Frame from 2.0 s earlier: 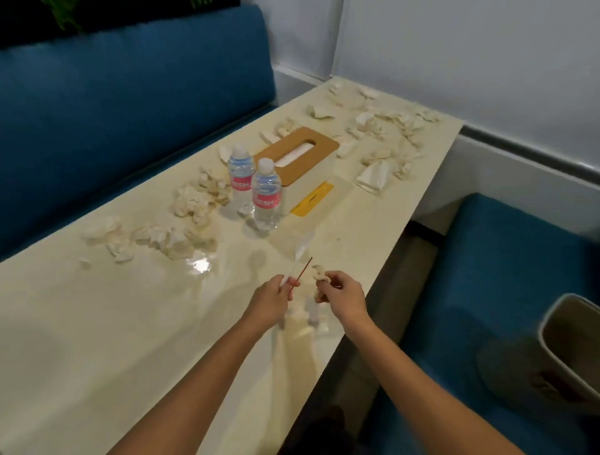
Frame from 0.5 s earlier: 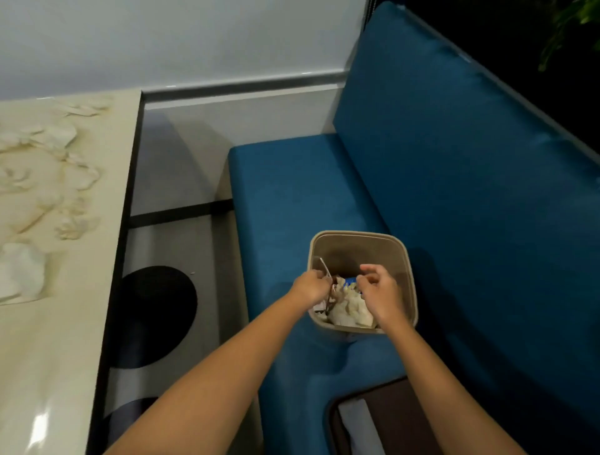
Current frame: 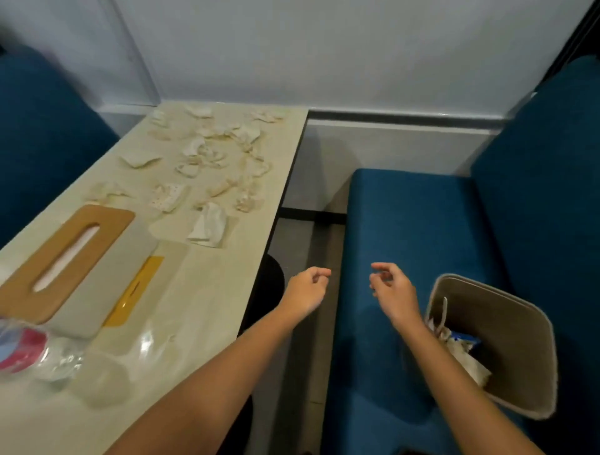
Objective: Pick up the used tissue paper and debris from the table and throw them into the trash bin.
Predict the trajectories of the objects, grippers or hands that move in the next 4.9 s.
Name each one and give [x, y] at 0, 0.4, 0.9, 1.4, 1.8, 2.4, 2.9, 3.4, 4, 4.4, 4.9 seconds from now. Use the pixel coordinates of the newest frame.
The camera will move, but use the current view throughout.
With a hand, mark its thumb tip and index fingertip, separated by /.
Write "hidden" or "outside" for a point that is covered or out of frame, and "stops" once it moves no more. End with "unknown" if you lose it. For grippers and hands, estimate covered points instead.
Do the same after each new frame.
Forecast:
folded white napkin: [208, 225] [208, 225] [208, 225] [215, 219] [206, 220] [260, 229] [398, 284] [458, 326] hidden hidden hidden
small crumpled tissue: [245, 202] [245, 202] [245, 202] [245, 202] [239, 202] [321, 217] [479, 326] hidden hidden hidden hidden
left hand: [323, 277]/[331, 274] [212, 274]/[221, 266] [203, 238]/[186, 229] [227, 224]/[197, 208] [214, 221]/[193, 208] [273, 223]/[253, 204] [419, 282]/[398, 252] [492, 303]/[456, 270] [361, 277]/[346, 254] [177, 311]/[174, 290] outside
right hand: [371, 276]/[369, 268] [276, 261]/[273, 255] [251, 236]/[246, 231] [242, 198]/[241, 190] [233, 200]/[234, 190] [313, 216]/[311, 208] [469, 326]/[476, 315] [510, 342]/[520, 334] [404, 306]/[408, 291] [222, 317]/[226, 295] outside

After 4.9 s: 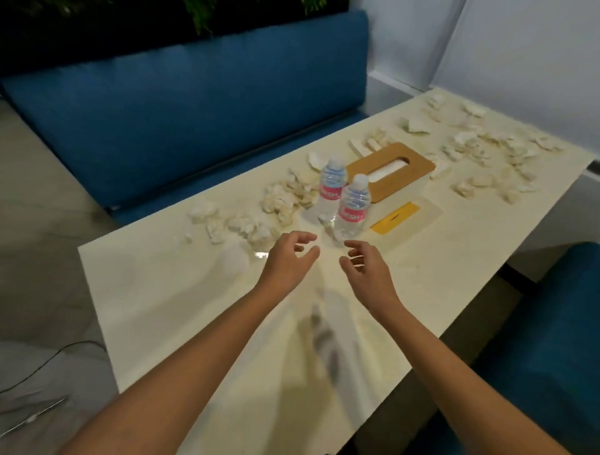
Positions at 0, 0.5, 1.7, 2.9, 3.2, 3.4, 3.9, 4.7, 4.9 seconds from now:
crumpled white tissue: [247, 228] [247, 228] [269, 252] outside outside outside hidden hidden hidden
crumpled white tissue: [272, 235] [272, 235] [314, 251] outside hidden hidden hidden hidden hidden
left hand: [317, 244]/[317, 236] [225, 228]/[223, 221] [270, 252]/[272, 240] outside outside outside outside [324, 290]/[328, 282] [267, 290]/[271, 282]
right hand: [342, 256]/[343, 240] [255, 232]/[257, 213] [318, 248]/[311, 243] outside outside outside outside [364, 293]/[360, 284] [320, 288]/[315, 281]

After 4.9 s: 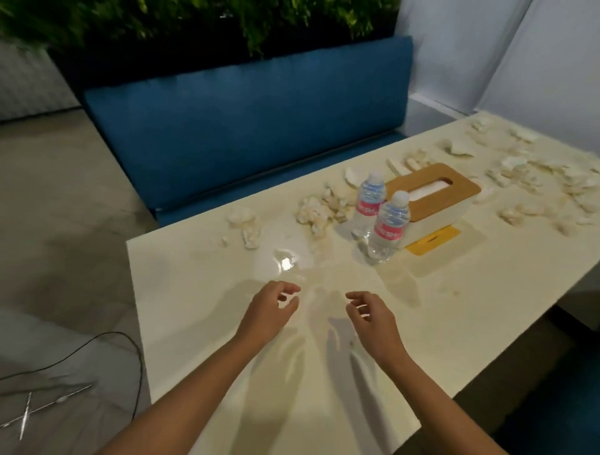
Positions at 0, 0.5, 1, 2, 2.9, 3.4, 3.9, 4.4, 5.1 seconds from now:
crumpled tissue piece: [251, 235] [251, 235] [250, 229] [209, 240] [321, 273] [403, 298] outside outside hidden
crumpled white tissue wad: [241, 217] [241, 217] [241, 217] [238, 227] [300, 238] [460, 301] outside hidden hidden
left hand: [297, 298]/[302, 291] [253, 244]/[250, 230] [254, 236]/[255, 220] [198, 237]/[208, 232] [252, 251]/[251, 254] [407, 303]/[400, 303] outside outside outside
right hand: [351, 303]/[345, 294] [305, 249]/[300, 244] [290, 227]/[284, 225] [252, 221]/[238, 221] [303, 241]/[293, 234] [452, 299]/[454, 280] outside outside outside

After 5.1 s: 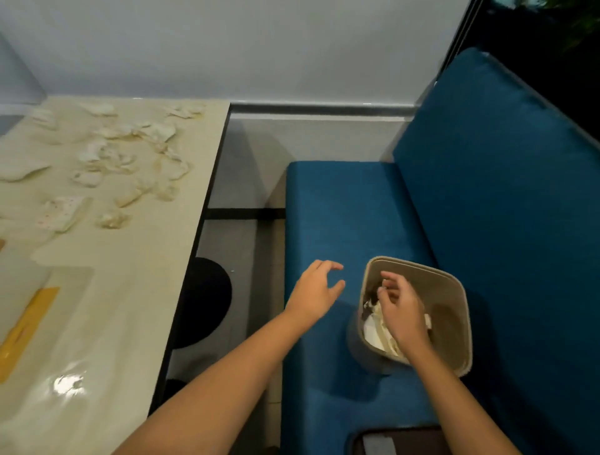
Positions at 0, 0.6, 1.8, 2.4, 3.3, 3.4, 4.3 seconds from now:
left hand: [343, 279]/[341, 265] [99, 383]/[106, 359] outside outside outside outside outside
right hand: [381, 290]/[378, 275] [170, 346]/[163, 329] outside outside outside outside outside

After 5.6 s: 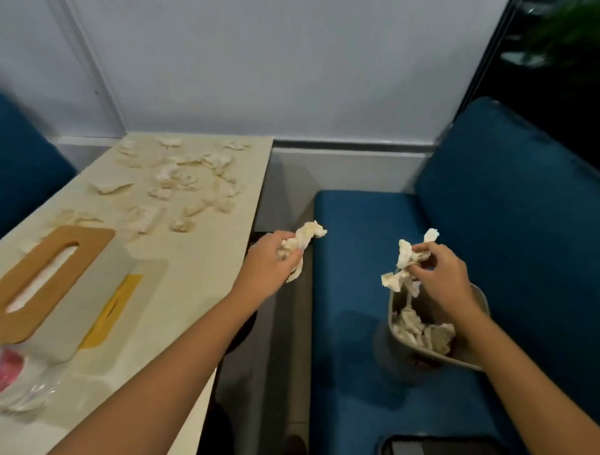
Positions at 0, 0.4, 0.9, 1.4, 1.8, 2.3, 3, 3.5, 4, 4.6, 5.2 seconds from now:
large crumpled stained tissue: [300, 243] [397, 255] hidden hidden hidden hidden hidden hidden hidden hidden hidden
long twisted stained tissue: [409, 263] [446, 307] [442, 316] hidden hidden hidden hidden hidden hidden hidden hidden
small stained tissue wad: [182, 225] [182, 225] [182, 225] [182, 225] [182, 225] [182, 225] [190, 203] [206, 208] [197, 199] [293, 215] [418, 276]
ragged crumpled tissue: [223, 204] [223, 204] [223, 204] [223, 204] [223, 204] [223, 204] [223, 204] [232, 199] [225, 163] [338, 185] [467, 298]
left hand: [302, 246]/[297, 234] [398, 258]/[392, 250] [423, 288]/[414, 279] [321, 240]/[320, 235] [228, 236]/[230, 230] [187, 218]/[182, 210] [186, 198]/[186, 193] [209, 200]/[201, 204] [202, 190]/[193, 197] [303, 206]/[294, 212] [430, 268]/[418, 271]
right hand: [409, 268]/[408, 254] [439, 320]/[440, 303] [458, 295]/[459, 286] [356, 247]/[353, 239] [274, 240]/[270, 233] [227, 199]/[224, 191] [220, 183]/[227, 169] [226, 202]/[227, 196] [226, 164]/[224, 160] [341, 183]/[343, 175] [460, 295]/[467, 289]

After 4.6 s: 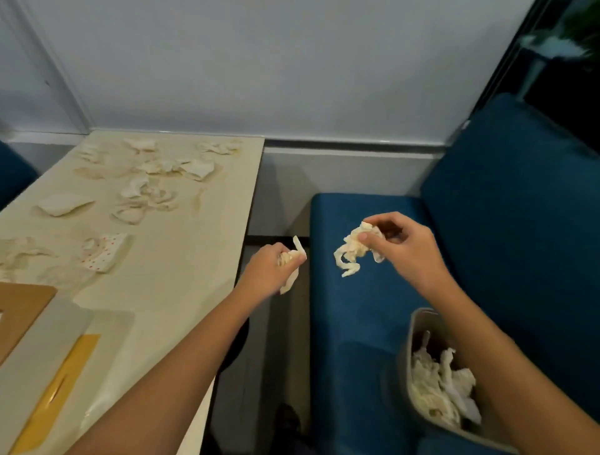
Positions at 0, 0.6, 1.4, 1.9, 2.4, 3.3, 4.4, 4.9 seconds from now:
small stained tissue wad: [292, 263] [447, 340] hidden hidden hidden hidden hidden hidden
ragged crumpled tissue: [357, 247] [514, 378] hidden hidden hidden hidden hidden hidden
red-dotted paper napkin: [104, 251] [104, 251] [104, 251] [104, 251] [104, 251] [116, 239] [126, 231] [174, 235]
crumpled white tissue: [128, 215] [128, 215] [128, 215] [128, 215] [128, 215] [131, 216] [165, 180] [221, 179]
left hand: [305, 253]/[294, 256] [466, 335]/[447, 331] [327, 272]/[326, 268] [170, 256]/[174, 253] [118, 232]/[93, 223] [127, 241]/[82, 228] [120, 222]/[103, 214] [173, 228]/[159, 213]
right hand: [359, 235]/[362, 225] [504, 371]/[511, 360] [369, 285]/[368, 275] [229, 257]/[225, 251] [177, 219]/[171, 216] [134, 219]/[125, 220] [168, 184]/[156, 183] [223, 177]/[213, 172]

